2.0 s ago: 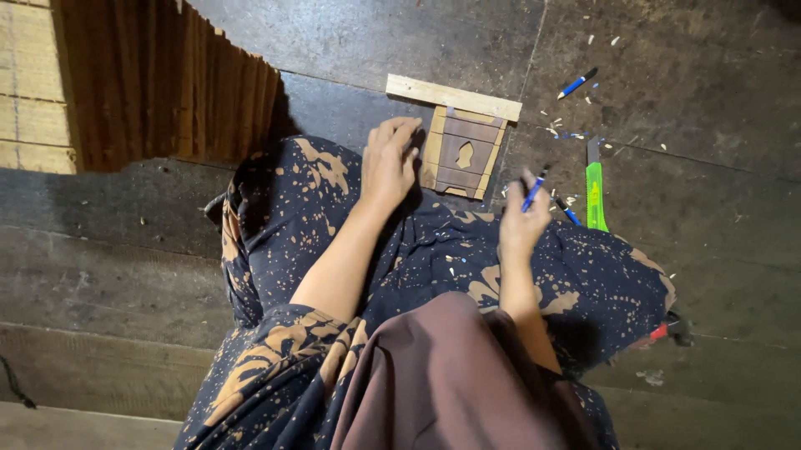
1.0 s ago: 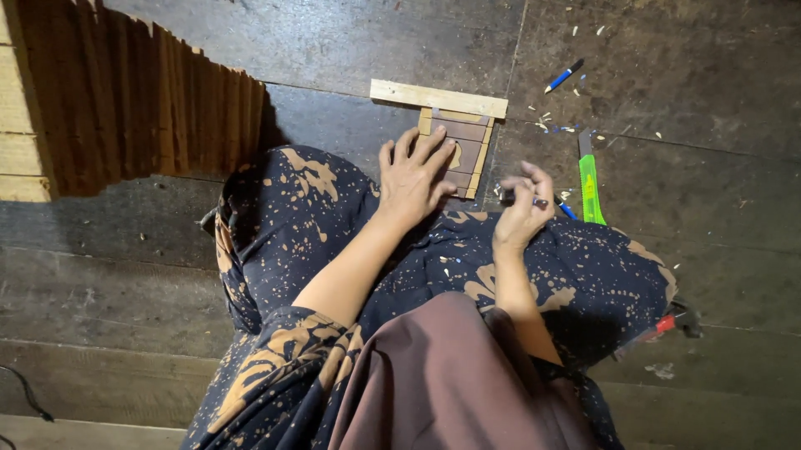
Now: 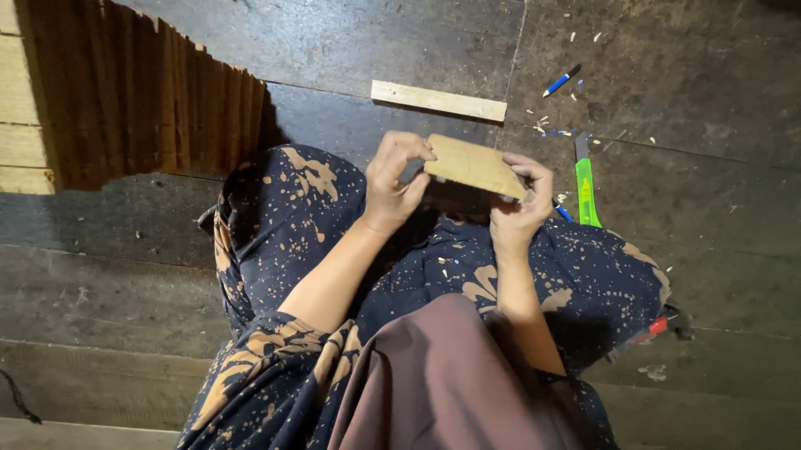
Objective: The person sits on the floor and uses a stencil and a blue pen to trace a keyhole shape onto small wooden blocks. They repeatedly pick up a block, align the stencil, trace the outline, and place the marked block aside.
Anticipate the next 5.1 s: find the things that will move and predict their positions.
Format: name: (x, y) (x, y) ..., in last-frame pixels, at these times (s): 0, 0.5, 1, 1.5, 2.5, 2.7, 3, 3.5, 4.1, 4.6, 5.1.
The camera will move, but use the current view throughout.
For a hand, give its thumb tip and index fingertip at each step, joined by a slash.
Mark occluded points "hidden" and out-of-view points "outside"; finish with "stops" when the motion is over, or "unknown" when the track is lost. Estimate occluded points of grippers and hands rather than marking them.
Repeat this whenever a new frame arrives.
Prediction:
blue pen: (502, 183) (528, 188) (523, 202) (521, 200) (522, 215) (522, 214) (522, 214) (524, 212) (517, 203) (486, 183) (485, 176)
brown keyhole stencil: hidden hidden hidden hidden hidden hidden hidden hidden (468, 175) (455, 163) (455, 156)
light grooved wooden block: (476, 167) (471, 167) (470, 167) (469, 166) (474, 169) (473, 170) (474, 168) (472, 172) (475, 163) (453, 161) (452, 155)
left hand: (428, 163)/(431, 158) (435, 163)/(426, 168) (440, 168)/(427, 169) (441, 164)/(428, 167) (443, 173)/(428, 171) (443, 175)/(429, 171) (442, 177)/(429, 171) (446, 170)/(431, 169) (440, 165)/(430, 146) (435, 160)/(419, 125) (434, 152)/(422, 120)
right hand: (485, 165)/(514, 173) (493, 167)/(517, 175) (497, 170)/(519, 178) (494, 170)/(516, 177) (506, 189)/(526, 187) (504, 185)/(524, 188) (506, 181)/(526, 187) (497, 186)/(523, 188) (487, 183)/(519, 175) (465, 177)/(486, 168) (464, 170)/(485, 161)

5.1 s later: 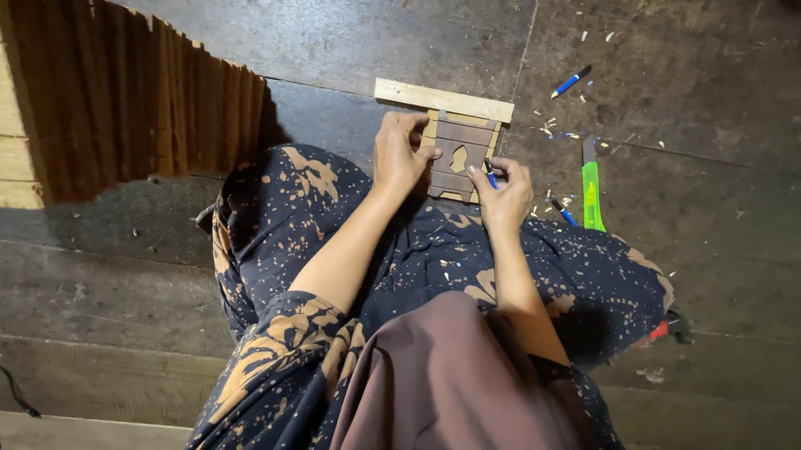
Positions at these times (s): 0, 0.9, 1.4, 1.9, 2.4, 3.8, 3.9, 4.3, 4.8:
blue pen: (491, 177) (484, 199) (535, 240) (506, 243) (517, 235) (528, 226) (534, 228) (526, 224) (532, 219)
left hand: (439, 152)/(427, 119) (423, 192)/(416, 154) (411, 242)/(407, 227) (440, 243)/(436, 234) (454, 208)/(458, 170) (445, 203)/(451, 148) stops
right hand: (470, 171)/(491, 162) (467, 205)/(489, 173) (544, 216)/(525, 202) (533, 229)/(494, 212) (553, 224)/(508, 206) (574, 215)/(524, 194) (571, 213)/(524, 191) (574, 211)/(527, 191) (577, 211)/(530, 189)

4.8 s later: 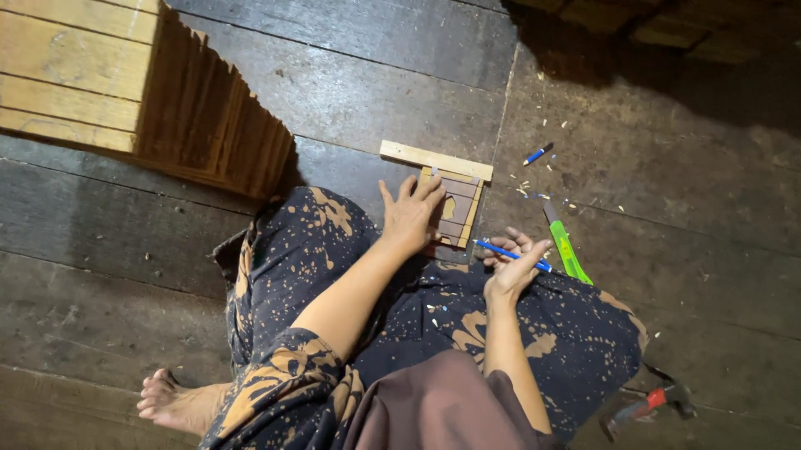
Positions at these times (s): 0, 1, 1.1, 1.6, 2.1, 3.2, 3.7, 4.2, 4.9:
blue pen: (512, 255) (453, 223) (452, 222) (449, 225) (501, 228) (469, 227) (484, 232) (476, 245) (458, 228)
brown keyhole stencil: (451, 207) (447, 205) (448, 204) (451, 207) (497, 211) (514, 212) stops
light grooved wooden block: (448, 207) (448, 207) (448, 207) (448, 207) (446, 206) (445, 203) (445, 196) (441, 186) (430, 172)
left hand: (437, 237)/(442, 192) (418, 223)/(414, 198) (418, 222)/(414, 197) (420, 224)/(414, 197) (421, 222)/(414, 197) (424, 205)/(417, 188) (421, 195)/(416, 176) (408, 167)/(410, 162) (396, 165)/(394, 161)
right hand: (550, 244)/(509, 231) (426, 225)/(469, 205) (427, 226)/(469, 204) (426, 232)/(471, 205) (476, 233)/(519, 220) (456, 224)/(492, 213) (468, 223)/(474, 220) (456, 225)/(461, 215) (441, 205)/(448, 198)

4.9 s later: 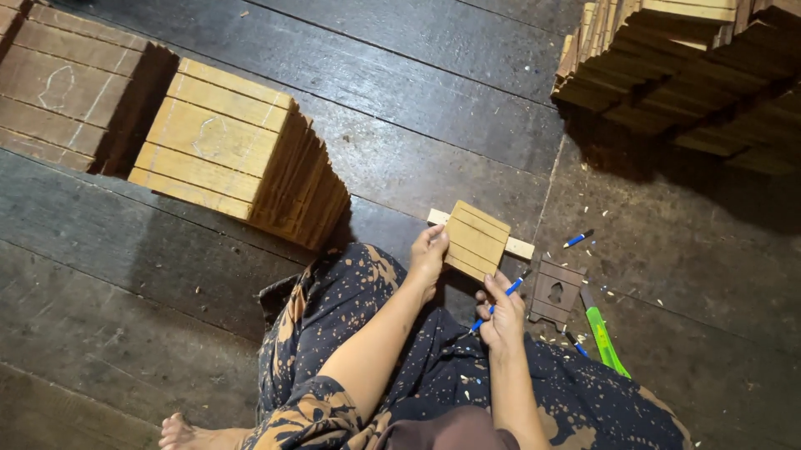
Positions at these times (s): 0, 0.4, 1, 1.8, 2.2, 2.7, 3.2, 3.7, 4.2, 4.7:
blue pen: (499, 301) (495, 303) (496, 303) (473, 189) (457, 189) (454, 190) (455, 174) (453, 176) stops
light grooved wooden block: (474, 241) (474, 241) (476, 236) (431, 120) (428, 149) stops
left hand: (444, 232)/(441, 227) (442, 239)/(439, 226) (432, 227)/(437, 222) (445, 233)/(448, 233) (452, 239)/(451, 237) (451, 241)/(452, 238) (459, 240)/(455, 239) (458, 245)/(455, 242) (463, 245)/(460, 238) (466, 245)/(462, 238)
right hand: (486, 276)/(491, 270) (485, 279)/(485, 270) (486, 280)/(487, 269) (454, 161)/(458, 155) (440, 169)/(444, 167) (440, 172)/(442, 169) (443, 175)/(449, 167) (439, 177)/(450, 167) (438, 181)/(452, 169) (439, 183)/(438, 174)

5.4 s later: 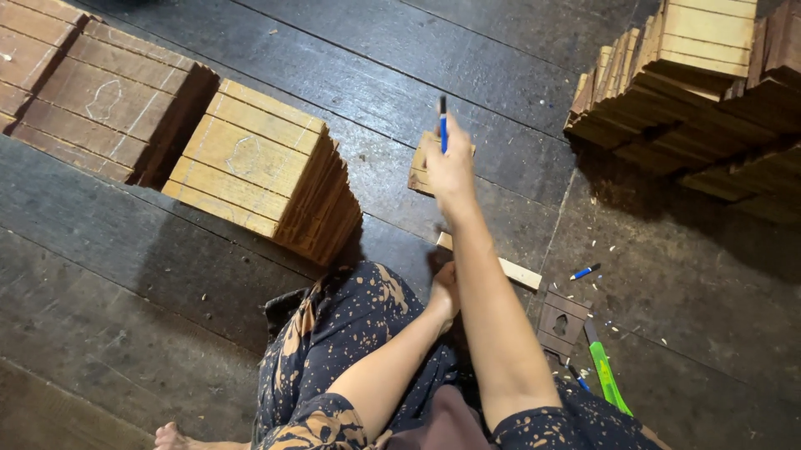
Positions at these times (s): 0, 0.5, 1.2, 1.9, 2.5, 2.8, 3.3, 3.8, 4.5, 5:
blue pen: (443, 138) (452, 189) (451, 184) (543, 276) (549, 268) (550, 267) (552, 270) (548, 296) (539, 325) (532, 343)
light grooved wooden block: (437, 164) (439, 164) (431, 151) (330, 62) hidden hidden hidden hidden hidden hidden
dark-stained grooved wooden block: hidden hidden (408, 48) (408, 48) (408, 48) (426, 60) (465, 116) (514, 252) (513, 322) (492, 313)
left hand: (470, 270)/(467, 263) (471, 270)/(467, 265) (475, 281)/(469, 271) (475, 216)/(471, 209) (424, 79)/(390, 45) (455, 97)/(425, 74) (484, 148)/(457, 99) (531, 301)/(491, 235) (485, 311)/(494, 308) (480, 313)/(474, 298)
right hand: (428, 144)/(439, 108) (435, 177)/(440, 168) (432, 176)/(438, 169) (537, 271)/(552, 265) (548, 263)/(551, 260) (548, 261)/(552, 259) (552, 262)/(553, 263) (548, 280)/(554, 276) (517, 332)/(523, 327) (517, 331)/(525, 321)

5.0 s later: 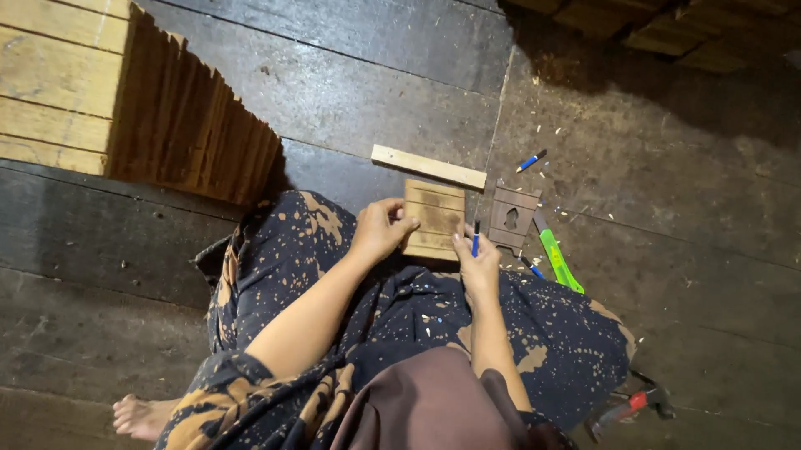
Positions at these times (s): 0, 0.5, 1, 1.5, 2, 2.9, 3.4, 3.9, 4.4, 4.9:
blue pen: (476, 243) (479, 242) (504, 234) (512, 230) (468, 242) (459, 245) (461, 238) (468, 243) (511, 256) (487, 228)
brown keyhole stencil: (512, 217) (512, 217) (512, 217) (513, 219) (459, 223) (441, 214) stops
left hand: (417, 222)/(410, 208) (424, 256)/(416, 189) (420, 254)/(419, 198) (421, 256)/(419, 196) (413, 211)/(410, 188) (423, 230)/(423, 196) (424, 247)/(423, 192) (423, 246)/(422, 190) (436, 249)/(437, 202) (438, 249)/(438, 200)
right hand: (458, 233)/(467, 222) (456, 241)/(468, 224) (475, 244)/(514, 225) (483, 238)/(521, 224) (438, 257)/(470, 230) (440, 248)/(459, 234) (431, 252)/(461, 226) (437, 252)/(467, 223) (516, 235)/(502, 232) (475, 214)/(484, 207)

